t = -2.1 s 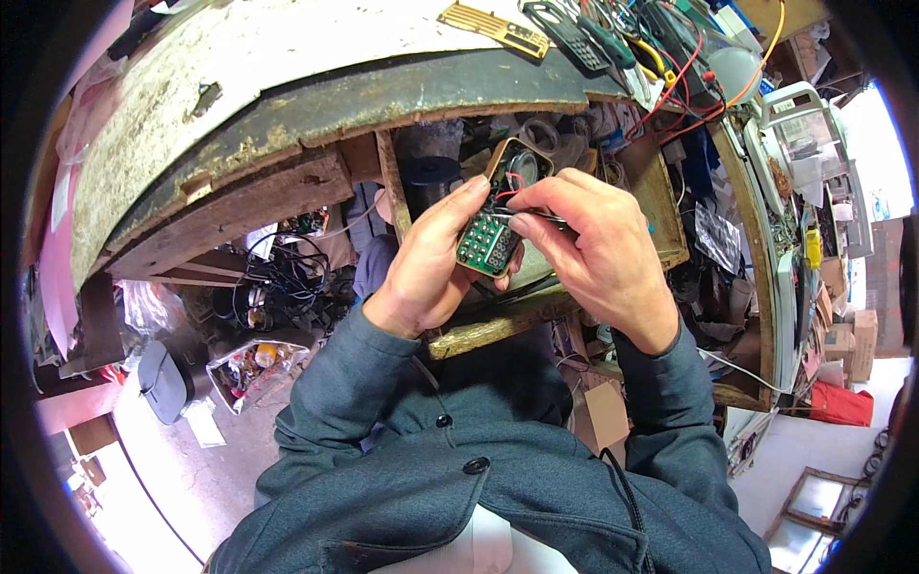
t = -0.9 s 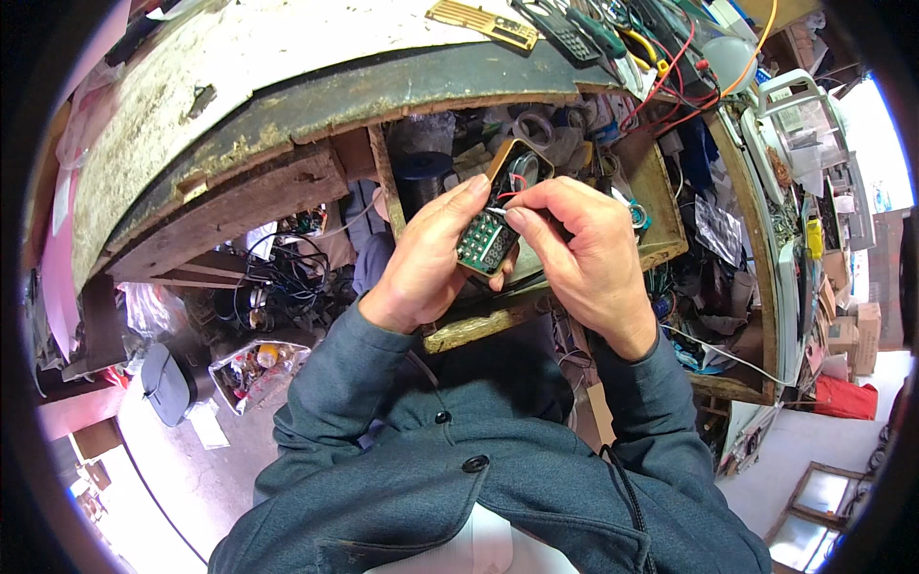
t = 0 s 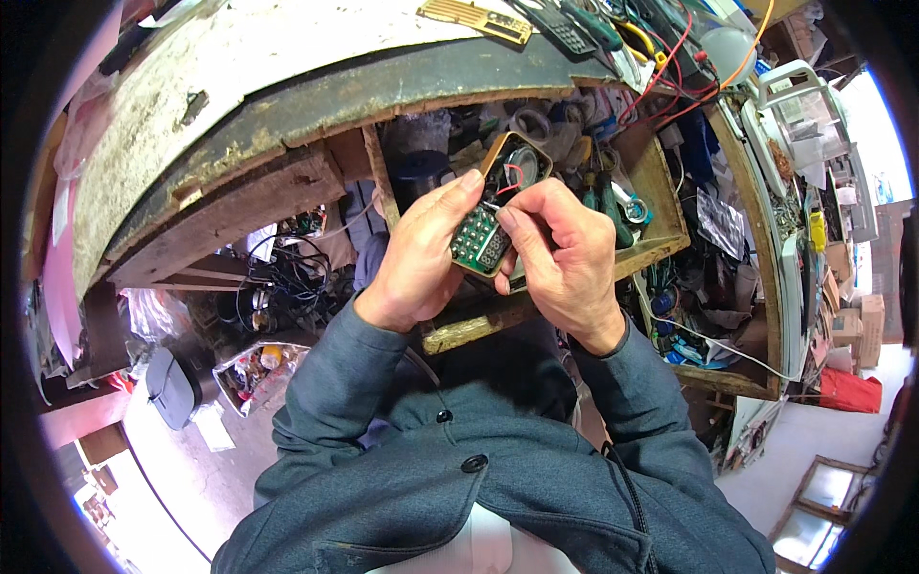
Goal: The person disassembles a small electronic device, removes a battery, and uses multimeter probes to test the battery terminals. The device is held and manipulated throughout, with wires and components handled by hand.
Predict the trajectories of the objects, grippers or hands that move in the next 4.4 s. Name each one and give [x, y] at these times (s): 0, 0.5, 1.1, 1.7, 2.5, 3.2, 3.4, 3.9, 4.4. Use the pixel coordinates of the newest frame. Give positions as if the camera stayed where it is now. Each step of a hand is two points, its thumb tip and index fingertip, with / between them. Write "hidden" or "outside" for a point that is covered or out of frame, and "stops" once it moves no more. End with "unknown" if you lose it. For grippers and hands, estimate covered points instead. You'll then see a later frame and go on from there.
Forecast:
gold device casing with speaker: [500, 202] [491, 194] [484, 190] [489, 189] [491, 205] stops
green circuit board: [481, 241] [482, 227] [493, 216] [528, 209] [526, 184] [518, 218] [520, 223] [522, 232] [513, 225]
silver battery with yellow tape and wires: hidden hidden hidden [484, 225] [480, 229] [477, 238] [480, 241] [482, 244] [473, 239]
metal tweezers: [495, 208] [500, 192] [519, 193] [533, 195] [532, 191] [531, 187] [535, 192] [539, 193] [570, 175]
left hand: [468, 174]/[515, 189] [460, 172]/[507, 180] [470, 178]/[500, 172] [466, 173]/[503, 164] [465, 173]/[519, 186] [470, 189]/[525, 196] [476, 193]/[527, 194] [482, 198]/[527, 196] [469, 189]/[524, 188]
right hand: [502, 217]/[510, 224] [510, 196]/[515, 203] [489, 244]/[515, 192] [522, 241]/[519, 190] [549, 173]/[540, 168] [550, 203]/[562, 199] [561, 193]/[566, 194] [560, 197]/[552, 185] [577, 187]/[565, 168]

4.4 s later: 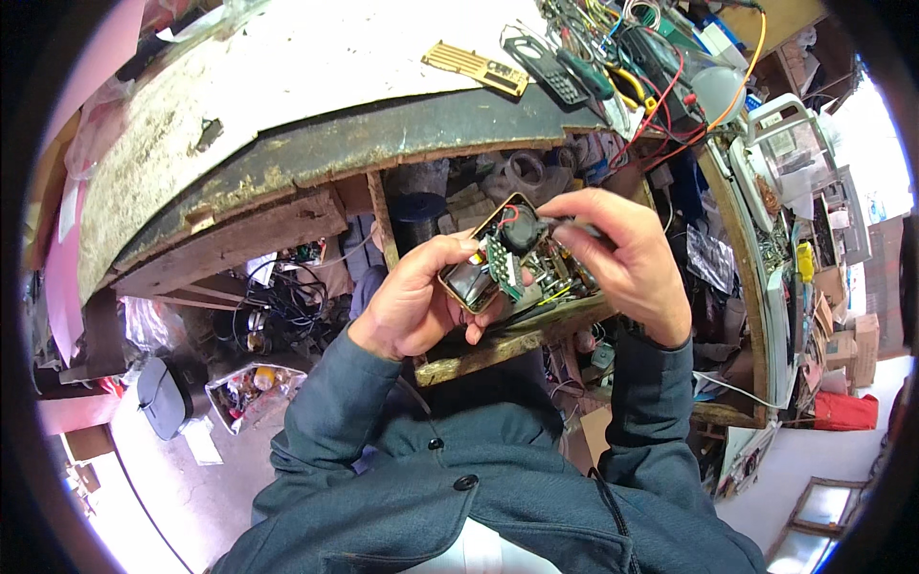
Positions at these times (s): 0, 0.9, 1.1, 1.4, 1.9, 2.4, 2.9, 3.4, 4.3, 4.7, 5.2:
gold device casing with speaker: [491, 251] [486, 226] [480, 230] [479, 235] [479, 244] [477, 242] [485, 233] [487, 233] [496, 232] [491, 229] [493, 237]
green circuit board: [505, 268] [520, 235] [508, 231] [497, 206] [510, 203] [511, 193] [497, 196] [506, 195] [515, 194] [529, 197] [518, 211]
silver battery with yellow tape and wires: [468, 280] [479, 262] [471, 262] [468, 257] [472, 256] [481, 259] [480, 257] [476, 257] [488, 264] stops
left hand: [466, 233]/[517, 233] [467, 225]/[496, 200] [450, 219]/[493, 209] [440, 204]/[495, 223] [438, 203]/[493, 229] [455, 211]/[499, 226] [450, 212]/[497, 230] [443, 204]/[500, 220] [460, 218]/[506, 223] [465, 230]/[503, 207] [476, 223]/[511, 226]
right hand: [566, 233]/[556, 216] [523, 249]/[523, 206] [520, 237]/[515, 207] [518, 216]/[518, 195] [504, 239]/[487, 213] [504, 235]/[501, 217] [507, 226]/[510, 211] [537, 229]/[512, 204] [545, 224]/[529, 206] [524, 266]/[534, 222] [542, 244]/[539, 230]

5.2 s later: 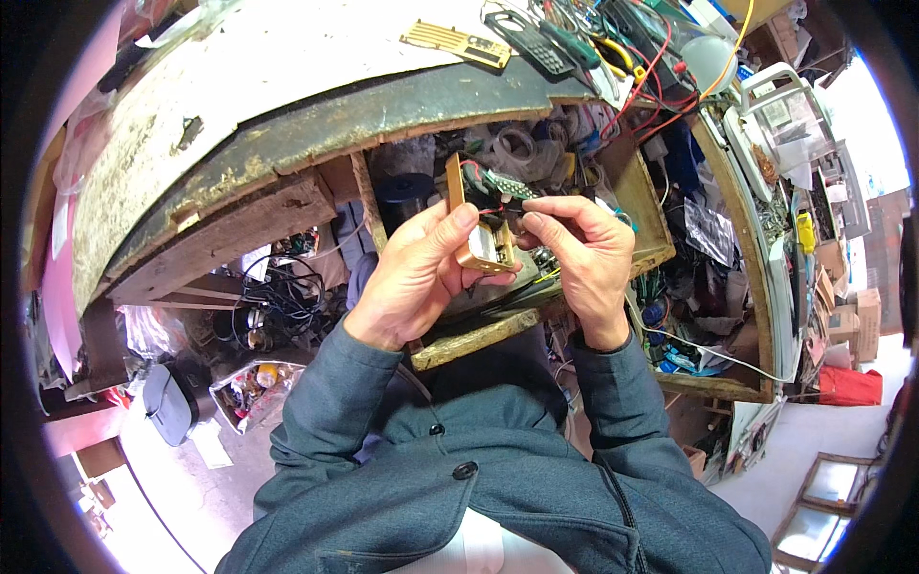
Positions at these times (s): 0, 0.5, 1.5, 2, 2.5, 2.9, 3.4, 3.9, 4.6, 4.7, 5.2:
gold device casing with speaker: [481, 214] [475, 216] [483, 215] [498, 225] [497, 231] [490, 264] [476, 206] [477, 215] stops
green circuit board: [505, 185] [505, 191] [515, 203] [513, 184] [452, 202] [420, 227] [410, 196] [411, 203] [410, 195] [410, 198] [428, 210]
silver battery with yellow tape and wires: [482, 244] [472, 233] [497, 260] [500, 263] [505, 261] [493, 262] [482, 242] [478, 253] stops
left hand: [461, 200]/[499, 202] [439, 190]/[494, 204] [493, 238]/[497, 200] [500, 241]/[507, 193] [496, 256]/[502, 216] [474, 234]/[473, 229] [458, 198]/[494, 188] [460, 213]/[489, 186] [432, 195]/[484, 181] [435, 201]/[484, 186] [450, 224]/[470, 203]
right hand: [532, 219]/[529, 204] [543, 210]/[534, 205] [526, 234]/[534, 176] [520, 164]/[531, 164] [466, 170]/[485, 154] [449, 213]/[449, 194] [530, 232]/[524, 219] [510, 255]/[514, 236] [502, 252]/[509, 219] [485, 252]/[506, 208] [474, 252]/[506, 203]

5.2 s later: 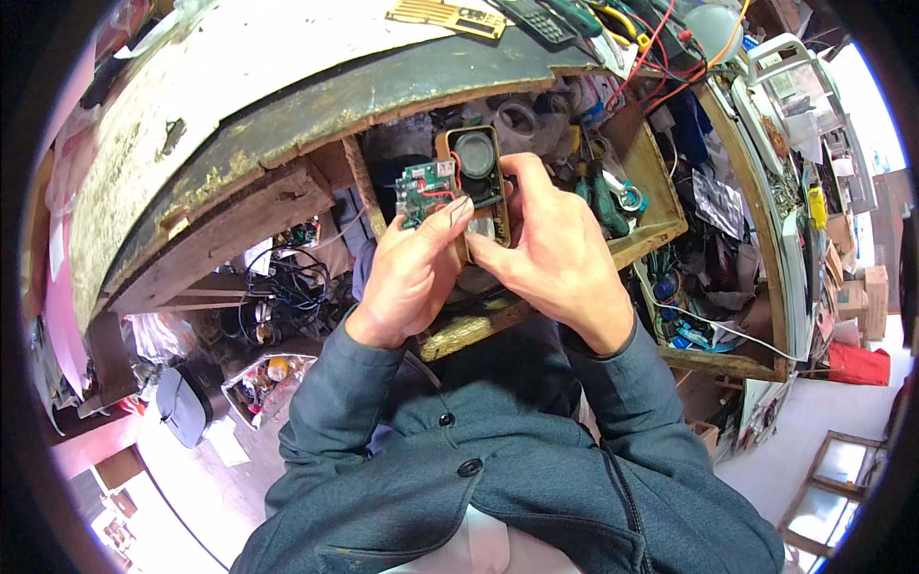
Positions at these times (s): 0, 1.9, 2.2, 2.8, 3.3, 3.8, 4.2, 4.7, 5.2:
gold device casing with speaker: [480, 197] [467, 208] [454, 206] [457, 199] [473, 199] [479, 208] [485, 221] [494, 217] [491, 238]
green circuit board: [428, 192] [455, 231] [441, 223] [427, 202] [426, 178] [444, 148] [456, 147] [474, 153] [476, 181]
silver battery with yellow tape and wires: [481, 228] hidden [485, 233] [491, 224] [522, 192] [551, 165] [560, 138] [545, 122] [540, 136]
left hand: [453, 206]/[472, 183] [478, 256]/[476, 176] [471, 243]/[465, 167] [468, 233]/[463, 165] [459, 215]/[482, 177] [454, 205]/[496, 179] [455, 203]/[507, 196] [485, 209]/[476, 206] [481, 220]/[464, 208]
right hand: [479, 233]/[511, 180] [492, 252]/[500, 172] [499, 236]/[494, 160] [494, 236]/[505, 207] [527, 197]/[530, 184] [569, 164]/[565, 151] [575, 132]/[568, 121] [571, 124]/[551, 117] [565, 134]/[550, 132]

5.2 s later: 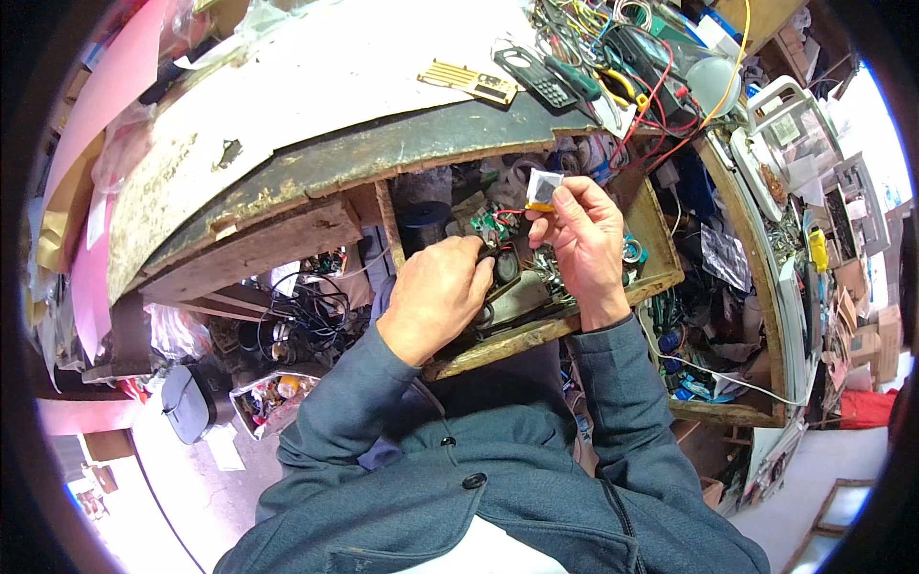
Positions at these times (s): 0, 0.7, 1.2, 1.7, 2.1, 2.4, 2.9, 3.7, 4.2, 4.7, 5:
green circuit board: [487, 228] [486, 228] [492, 252] [500, 237] [508, 233] [505, 233] [499, 235] [502, 227] [507, 229] [499, 234] [495, 245]
silver battery with yellow tape and wires: [544, 191] [470, 273] [466, 276] [463, 280] hidden hidden hidden hidden hidden hidden hidden
left hand: [489, 263]/[475, 252] [477, 206]/[490, 201] [490, 220]/[500, 210] [495, 229]/[495, 210] [495, 236]/[490, 227] [493, 238]/[485, 226] [486, 238]/[476, 236] [492, 236]/[481, 235] [496, 242]/[485, 240] [491, 246]/[480, 244] [476, 222]/[469, 221]
right hand: [564, 189]/[552, 187] [490, 283]/[486, 262] [506, 243]/[496, 204] [513, 247]/[504, 211] [512, 246]/[505, 210] [508, 247]/[503, 212] [503, 248]/[497, 218] [505, 245]/[500, 212] [508, 242]/[503, 217] [505, 245]/[499, 222] [507, 247]/[503, 228]

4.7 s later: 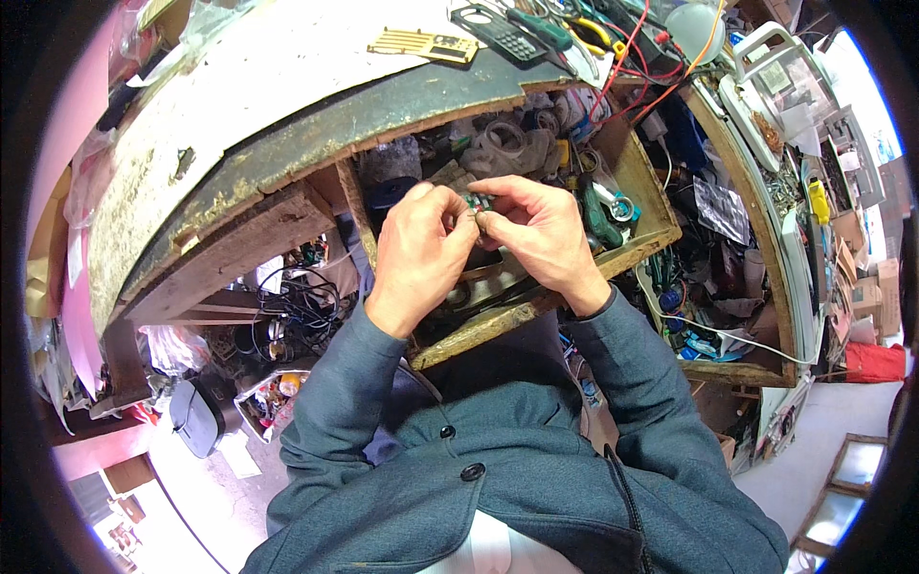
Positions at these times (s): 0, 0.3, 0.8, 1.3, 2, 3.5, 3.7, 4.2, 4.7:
silver battery with yellow tape and wires: hidden hidden [408, 249] [455, 221] [457, 213] [341, 105] [358, 101] stops
left hand: [468, 219]/[457, 217] [449, 194]/[441, 194] [335, 158]/[356, 168] [357, 150]/[401, 132] [452, 234]/[441, 211] [316, 120]/[331, 94] [325, 133]/[336, 105] [422, 227]/[440, 187] [468, 239]/[471, 221]
right hand: [484, 216]/[475, 191] [488, 217]/[481, 197] [516, 196]/[501, 168] [466, 222]/[457, 213] [479, 211]/[454, 207] [404, 139]/[421, 141] [416, 148]/[428, 143] [481, 147]/[482, 138] outside

